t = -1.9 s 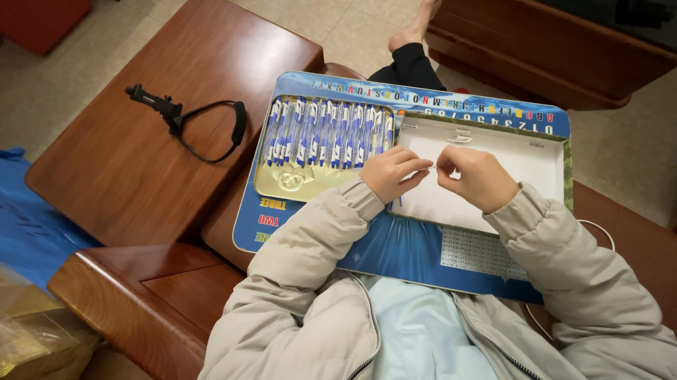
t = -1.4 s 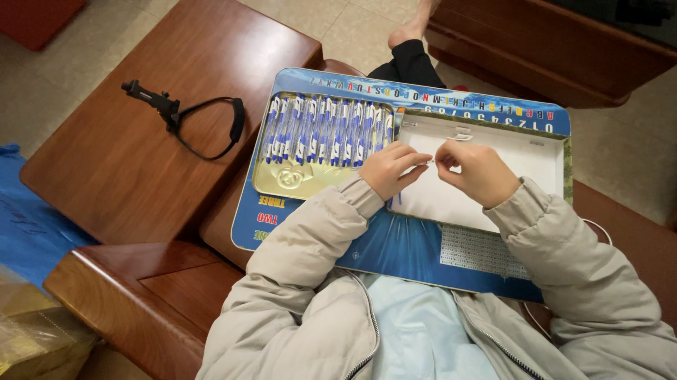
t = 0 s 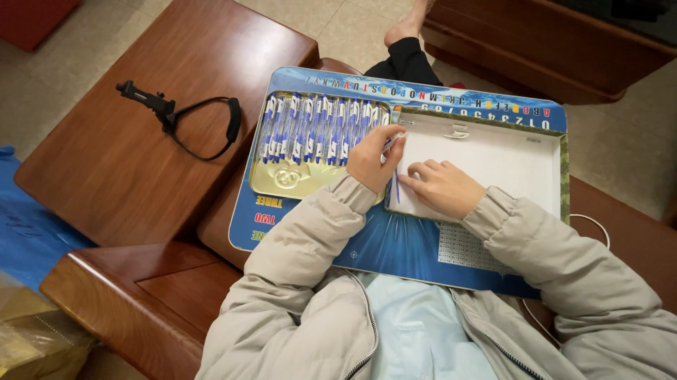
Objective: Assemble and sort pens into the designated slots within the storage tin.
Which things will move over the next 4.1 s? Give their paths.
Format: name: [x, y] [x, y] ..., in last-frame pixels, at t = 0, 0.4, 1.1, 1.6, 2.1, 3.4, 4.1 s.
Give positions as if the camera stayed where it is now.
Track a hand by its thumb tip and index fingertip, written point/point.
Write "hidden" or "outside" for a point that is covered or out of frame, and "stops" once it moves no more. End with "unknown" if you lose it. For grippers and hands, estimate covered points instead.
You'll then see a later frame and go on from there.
clear pen barrel with white clip: [390, 145] [391, 146] [404, 158] [408, 167] [405, 161] [403, 167] [406, 171]
thin blue ink refill: [398, 186] [397, 186] [439, 174] [459, 152] [461, 155] hidden hidden
left hand: [403, 138]/[404, 130] [404, 142]/[407, 132] [416, 156]/[421, 146] [424, 169]/[427, 164] [421, 161]/[422, 157] [421, 168]/[420, 162] [425, 175]/[430, 163]
right hand: [416, 190]/[403, 178] [415, 190]/[402, 180] [434, 180]/[430, 169] [472, 146]/[467, 142] [479, 153]/[472, 150] [518, 233]/[523, 234] [482, 168]/[478, 157]

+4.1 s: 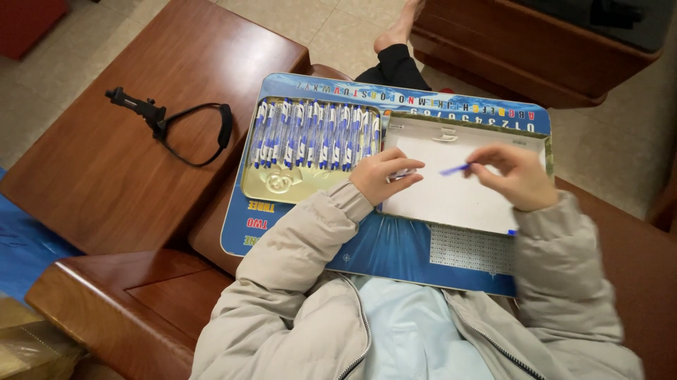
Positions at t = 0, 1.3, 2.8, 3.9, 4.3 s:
clear pen barrel with white clip: [399, 174] [393, 173] [378, 156] [359, 149] [336, 148]
blue pen plunger: [455, 170] [427, 168] [397, 147] hidden hidden
left hand: [418, 179]/[422, 166] [418, 173]/[419, 167] [399, 149]/[400, 148] [350, 120]/[367, 137] [305, 106]/[331, 113]
right hand: [473, 171]/[468, 160] [437, 171]/[438, 158] [433, 168]/[427, 157] [430, 171]/[419, 165] [429, 172]/[418, 166]

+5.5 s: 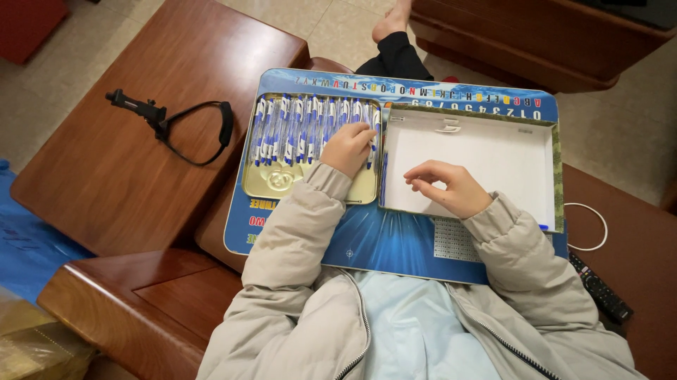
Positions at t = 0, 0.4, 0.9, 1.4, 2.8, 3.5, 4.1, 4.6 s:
clear pen barrel with white clip: [455, 131] [455, 131] [456, 135] [425, 136] [380, 130] [393, 160] stops
small metal spring: [525, 131] [525, 131] [525, 131] [525, 131] hidden [424, 154] [423, 149] hidden
left hand: [367, 142]/[373, 133] [363, 156]/[369, 144] [366, 145]/[374, 134] [390, 149]/[396, 132] [382, 140]/[388, 129] [401, 159]/[408, 150] stops
right hand: [415, 183]/[404, 175] [433, 170]/[428, 158] [446, 147]/[448, 131] [447, 150]/[451, 144] [508, 161]/[506, 161] [428, 157]/[424, 151] [429, 150]/[425, 146] [424, 149]/[421, 142]

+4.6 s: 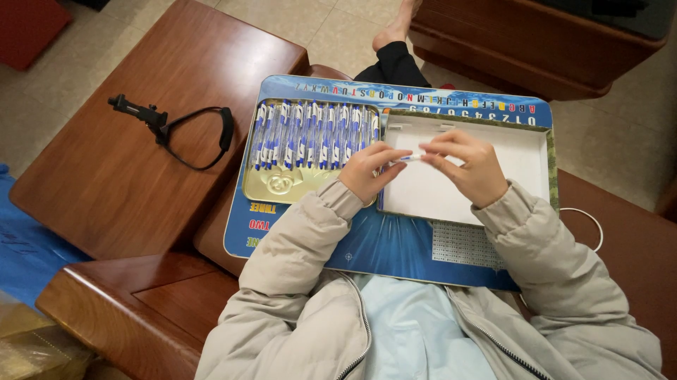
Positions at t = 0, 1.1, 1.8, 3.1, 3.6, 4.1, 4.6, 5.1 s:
clear pen barrel with white clip: [395, 161] [383, 148] [388, 158] [384, 167] stops
thin blue ink refill: [383, 186] [383, 186] [433, 154] [438, 140] [439, 138] [408, 157] hidden hidden
left hand: [403, 164]/[410, 152] [392, 149]/[396, 138] [396, 161]/[407, 147] [403, 165]/[408, 160] [401, 160]/[405, 153] [402, 165]/[403, 152] [398, 167]/[401, 159] [399, 168]/[401, 160]
right hand: [424, 155]/[421, 147] [404, 191]/[394, 178] [441, 174]/[440, 161] [430, 148]/[455, 119] [430, 148]/[444, 134] [415, 171]/[413, 143] [506, 231]/[512, 227] [508, 228]/[513, 230]

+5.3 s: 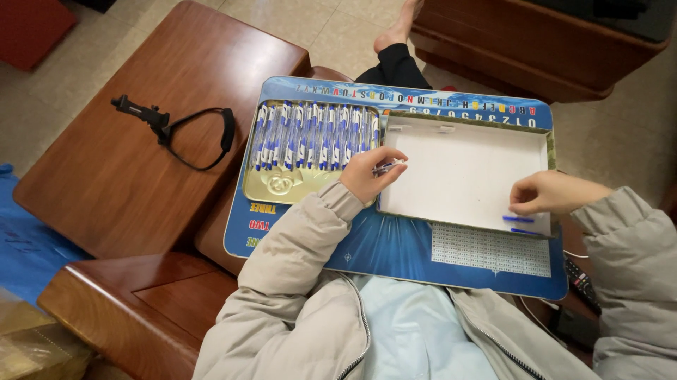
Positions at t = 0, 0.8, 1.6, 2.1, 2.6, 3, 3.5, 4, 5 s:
clear pen barrel with white clip: [384, 168] [386, 169] [389, 173] [389, 175] [387, 176] [387, 175] [388, 175] [380, 170] [268, 125]
blue pen plunger: [517, 218] [484, 169] [425, 166] [432, 175] [427, 174] [420, 169] [415, 172] hidden hidden
left hand: [403, 167]/[405, 161] [405, 170]/[408, 161] [411, 173]/[412, 165] [413, 174]/[416, 168] [411, 177]/[413, 169] [410, 174]/[411, 168] [411, 176]/[413, 169] [406, 170]/[404, 163] [272, 120]/[267, 115]
right hand: [508, 213]/[515, 215] [487, 179]/[484, 168] [428, 169]/[438, 160] [416, 178]/[419, 169] [415, 185]/[417, 163] [427, 169]/[425, 163] [420, 173]/[420, 164] [412, 187]/[404, 157] [415, 184]/[412, 149]

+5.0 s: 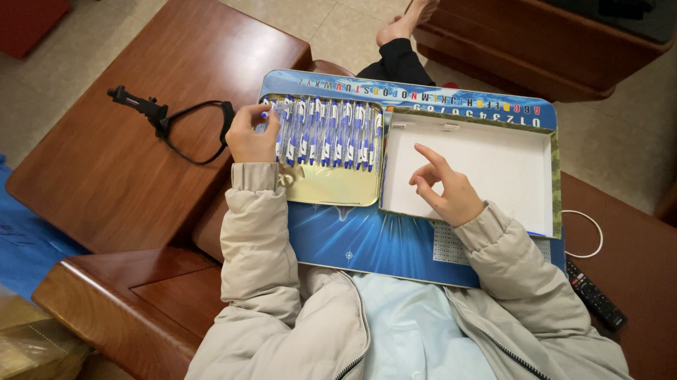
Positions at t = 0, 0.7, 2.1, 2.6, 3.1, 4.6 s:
left hand: [274, 113]/[268, 107] [297, 128]/[288, 131] [406, 196]/[394, 193] [407, 196]/[395, 194] [378, 154]/[374, 156] [349, 165]/[343, 145]
right hand: [418, 181]/[416, 145] [455, 173]/[455, 170] [431, 139]/[425, 124] [430, 133]/[424, 126] [421, 149]/[411, 129] [398, 177]/[386, 169]

